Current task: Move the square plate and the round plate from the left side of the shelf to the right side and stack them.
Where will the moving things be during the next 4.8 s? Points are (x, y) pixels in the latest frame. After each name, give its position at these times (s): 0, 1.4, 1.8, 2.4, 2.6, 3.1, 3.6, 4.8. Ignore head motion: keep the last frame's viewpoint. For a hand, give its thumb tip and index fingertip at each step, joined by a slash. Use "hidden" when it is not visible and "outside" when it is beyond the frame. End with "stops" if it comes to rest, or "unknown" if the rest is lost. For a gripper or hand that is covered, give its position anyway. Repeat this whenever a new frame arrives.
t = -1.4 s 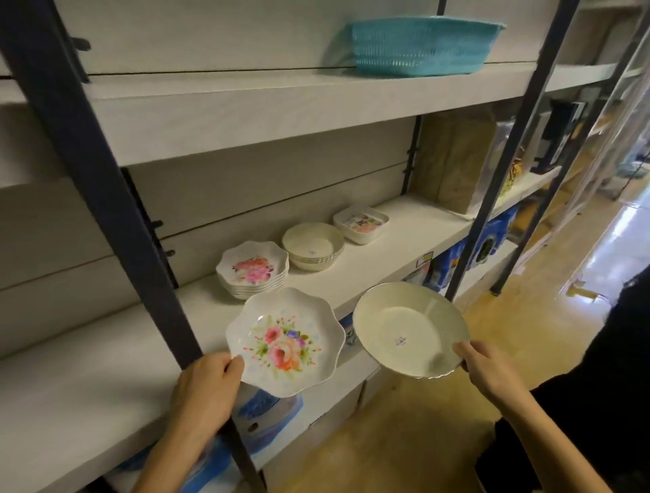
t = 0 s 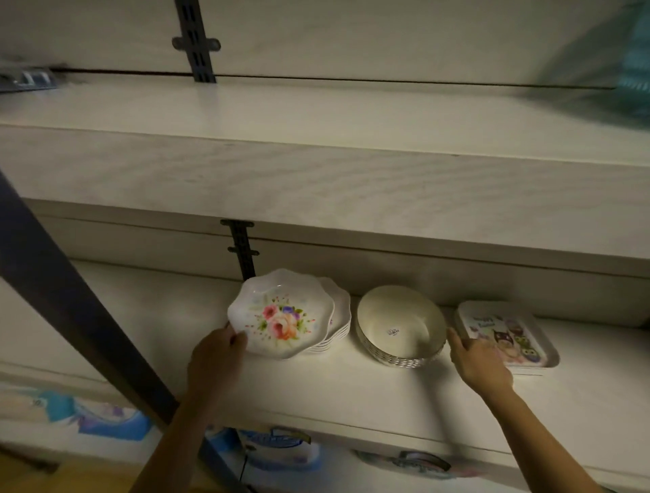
scalloped floral plate: (280, 314) (308, 309) stops
round cream plate: (401, 321) (385, 324) stops
left hand: (240, 329)/(240, 351) (237, 376)/(233, 391) (116, 412)/(103, 437) outside outside outside outside outside
right hand: (449, 325)/(449, 355) (351, 359)/(351, 363) (241, 393)/(237, 390) outside outside outside outside outside

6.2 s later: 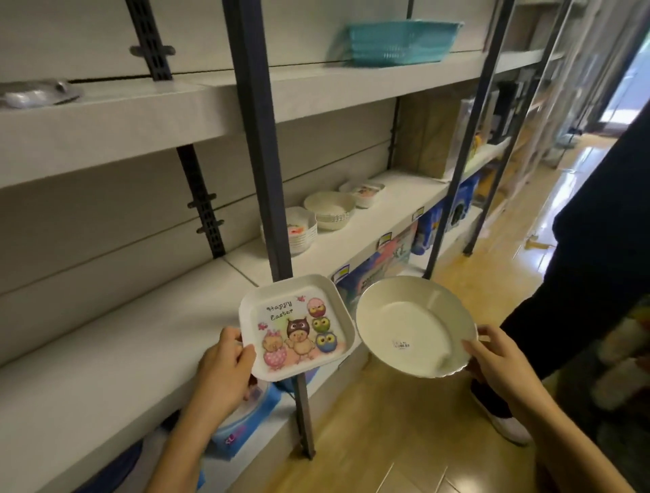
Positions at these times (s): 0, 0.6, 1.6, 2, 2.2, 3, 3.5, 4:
round cream plate: (416, 326) (436, 240) (353, 182) (335, 194) stops
square Easter owl plate: (297, 326) (350, 243) (329, 204) (326, 198) (331, 192) (363, 182) (363, 186) (363, 188)
left hand: (253, 341)/(253, 338) (326, 252)/(324, 254) (324, 216)/(322, 218) (322, 209)/(321, 212) (325, 203)/(325, 204) (356, 186)/(350, 191) (358, 189)/(347, 196) (357, 199)/(348, 197)
right hand: (459, 334)/(458, 330) (466, 249)/(465, 248) (369, 184)/(367, 183) (346, 192)/(348, 196) (362, 186)/(359, 187) (405, 167)/(401, 171) (402, 171)/(401, 174) (380, 183)/(371, 183)

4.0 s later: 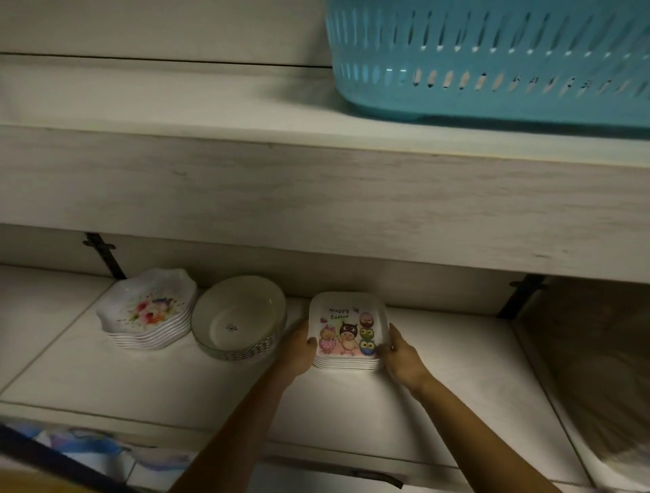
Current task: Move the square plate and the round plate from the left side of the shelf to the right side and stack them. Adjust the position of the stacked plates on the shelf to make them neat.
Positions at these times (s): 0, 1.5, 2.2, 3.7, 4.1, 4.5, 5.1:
round cream plate: (239, 314) (239, 314) (242, 303) (418, 326) stops
square Easter owl plate: (348, 326) (295, 377) stops
stack of square Easter plates: (348, 333) (295, 384) stops
stack of round cream plates: (239, 321) (239, 321) (244, 311) (418, 333) stops
left hand: (312, 338)/(315, 321) (196, 351)/(203, 364) (214, 323)/(219, 324) (386, 346)/(381, 345) (276, 308)/(277, 297) (119, 301)/(114, 286) (114, 321)/(128, 305)
right hand: (379, 345)/(379, 328) (294, 327)/(312, 315) (277, 310)/(284, 305) (455, 355)/(449, 346) (367, 296)/(367, 282) (222, 301)/(232, 288) (166, 312)/(192, 311)

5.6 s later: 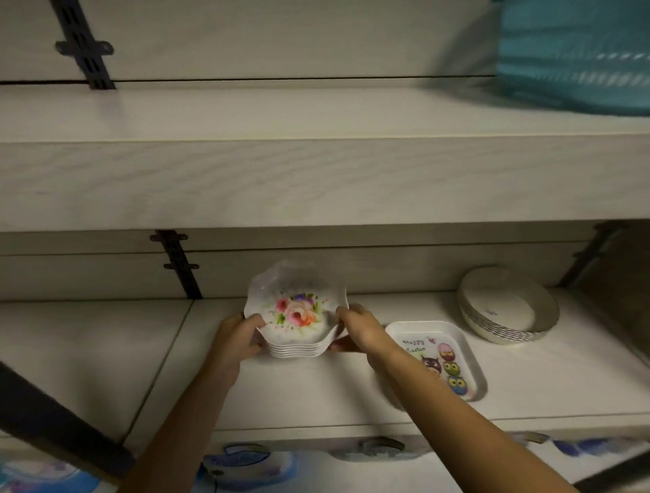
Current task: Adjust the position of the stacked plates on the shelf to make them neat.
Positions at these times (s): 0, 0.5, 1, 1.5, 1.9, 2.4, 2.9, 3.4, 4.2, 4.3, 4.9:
scalloped floral plate: (297, 303) (503, 331) (552, 371) stops
round cream plate: (509, 300) (509, 300) (509, 300) (509, 300) (509, 300) (500, 297) (509, 285) (501, 259) (297, 326) (280, 335) (239, 362)
stack of round cream plates: (508, 307) (508, 307) (508, 307) (508, 307) (508, 307) (501, 302) (510, 291) (501, 266) (297, 336) (280, 344) (239, 370)
stack of scalloped floral plates: (297, 312) (503, 340) (552, 380) (545, 382) stops
left hand: (264, 325)/(271, 315) (463, 343)/(466, 341) (520, 376)/(516, 384) (512, 373)/(485, 350) (494, 326)/(465, 320) (470, 313)/(464, 317) (473, 305)/(481, 306) (469, 275)/(459, 278) (257, 345)/(257, 349) (236, 355)/(239, 357) (193, 389)/(192, 379)
right hand: (336, 311)/(332, 312) (547, 344)/(530, 341) (590, 382)/(574, 386) (583, 384)/(568, 389) (580, 346)/(569, 369) (538, 316)/(529, 313) (545, 307)/(537, 295) (536, 281)/(528, 270) (334, 345)/(330, 345) (316, 354)/(314, 354) (271, 378)/(283, 374)

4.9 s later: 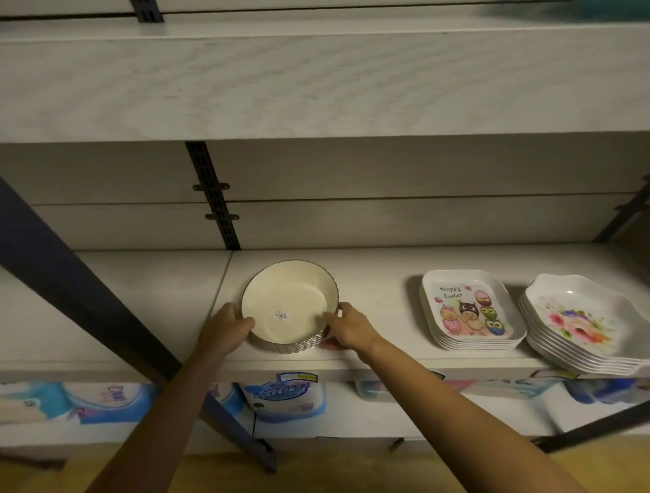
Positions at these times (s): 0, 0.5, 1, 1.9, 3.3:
scalloped floral plate: (589, 317) (589, 317) (589, 317) (589, 317) (546, 291)
square Easter owl plate: (471, 306) (471, 306) (467, 303) (411, 302) (404, 303)
stack of square Easter plates: (471, 313) (471, 313) (468, 310) (411, 308) (405, 308)
stack of scalloped floral plates: (586, 327) (586, 327) (586, 327) (586, 327) (545, 299)
left hand: (251, 324)/(247, 317) (404, 289)/(394, 272) (427, 307)/(425, 303) (391, 281)/(377, 257) (503, 293)/(495, 292)
right hand: (322, 316)/(329, 315) (486, 265)/(481, 252) (499, 284)/(493, 284) (473, 268)/(473, 250) (561, 302)/(545, 303)

